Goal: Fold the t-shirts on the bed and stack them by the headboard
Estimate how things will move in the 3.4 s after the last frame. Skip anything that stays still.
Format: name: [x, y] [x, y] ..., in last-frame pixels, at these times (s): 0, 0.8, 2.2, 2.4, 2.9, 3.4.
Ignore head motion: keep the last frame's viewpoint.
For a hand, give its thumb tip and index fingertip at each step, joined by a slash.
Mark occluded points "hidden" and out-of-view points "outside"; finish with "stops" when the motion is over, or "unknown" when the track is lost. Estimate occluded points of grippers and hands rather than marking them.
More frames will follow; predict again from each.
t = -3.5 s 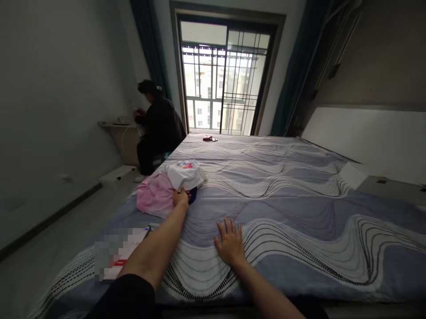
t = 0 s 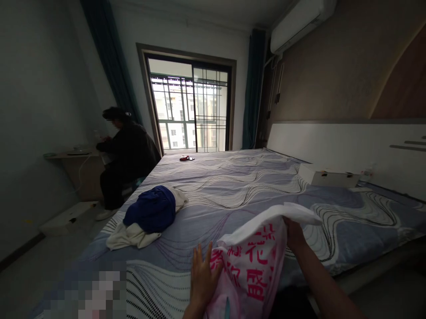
white and pink printed t-shirt: [250, 261] [240, 280] [225, 272] [222, 262] [217, 246] [216, 247]
left hand: [218, 262]/[210, 245] [195, 301]/[196, 314] [183, 245]/[179, 247] [181, 229]/[181, 229] [182, 205]/[182, 205] unknown
right hand: [284, 217]/[278, 214] [241, 247]/[239, 248] [256, 229]/[255, 230] [250, 219]/[249, 220] [235, 198]/[236, 199] [229, 190]/[231, 190]

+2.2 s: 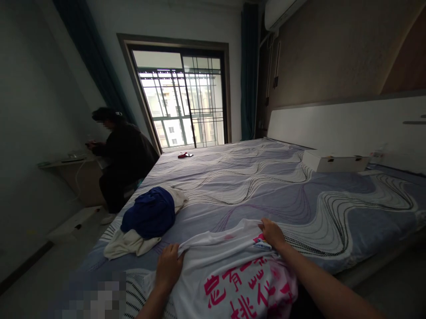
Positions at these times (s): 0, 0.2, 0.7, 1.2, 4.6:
white and pink printed t-shirt: [232, 273] [228, 263] [222, 245] [221, 244] [215, 247]
left hand: [184, 249]/[181, 250] [182, 231]/[183, 230] [182, 205]/[183, 205] unknown
right hand: [262, 225]/[261, 225] [254, 214]/[254, 215] [237, 192]/[239, 194] [231, 185]/[232, 185] [225, 207]/[227, 199]

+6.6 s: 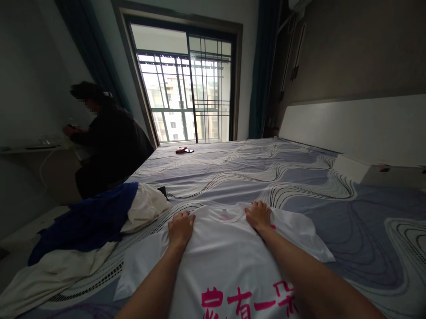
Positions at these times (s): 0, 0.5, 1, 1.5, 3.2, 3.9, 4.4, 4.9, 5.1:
white and pink printed t-shirt: [230, 270] [232, 270] [232, 271] [234, 286] outside outside outside stops
left hand: [194, 212]/[190, 212] [188, 199]/[186, 200] [191, 198]/[192, 194] [197, 260]/[195, 241] outside [212, 281]/[210, 256] stops
right hand: [249, 204]/[253, 201] [241, 189]/[243, 189] [237, 187]/[238, 184] [246, 244]/[246, 226] outside [288, 213]/[293, 209] [296, 213]/[302, 214] [284, 211]/[288, 208] [261, 234]/[266, 218]

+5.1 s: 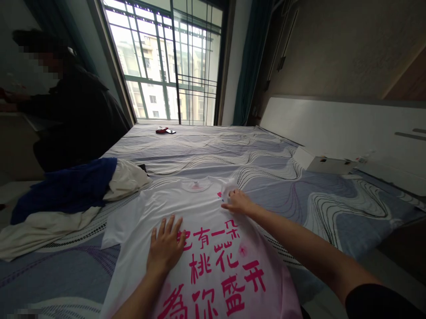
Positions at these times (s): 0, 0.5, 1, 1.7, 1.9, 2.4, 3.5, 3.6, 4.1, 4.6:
white and pink printed t-shirt: [205, 260] [204, 260] [202, 245] [195, 228] [196, 230] stops
left hand: [182, 233]/[181, 219] [181, 234]/[181, 219] [188, 218]/[187, 211] [233, 208]/[228, 210] [233, 210]/[230, 212] [234, 212]/[234, 202] [229, 205]/[227, 196] [230, 206]/[229, 197] [236, 208]/[239, 206] [235, 213]/[239, 214]
right hand: [222, 203]/[229, 193] [223, 192]/[224, 184] [234, 184]/[231, 177] [231, 177]/[231, 179] [230, 178]/[230, 179] [233, 178]/[229, 177] [226, 182]/[225, 180] [225, 183]/[225, 182] [217, 193]/[215, 192] [211, 191]/[212, 192]

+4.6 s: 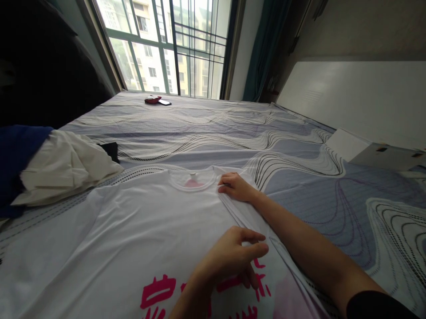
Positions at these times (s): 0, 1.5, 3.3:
white and pink printed t-shirt: [190, 266] outside outside
left hand: [268, 249]/[267, 241] outside/[125, 292] [88, 204]/[95, 202]
right hand: [216, 190]/[218, 191] [169, 270]/[178, 232] [172, 283]/[183, 239]

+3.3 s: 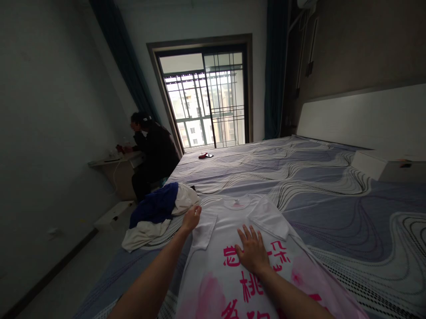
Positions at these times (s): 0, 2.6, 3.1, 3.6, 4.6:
white and pink printed t-shirt: [246, 270] outside outside outside [247, 272]
right hand: [236, 246]/[238, 229] outside unknown

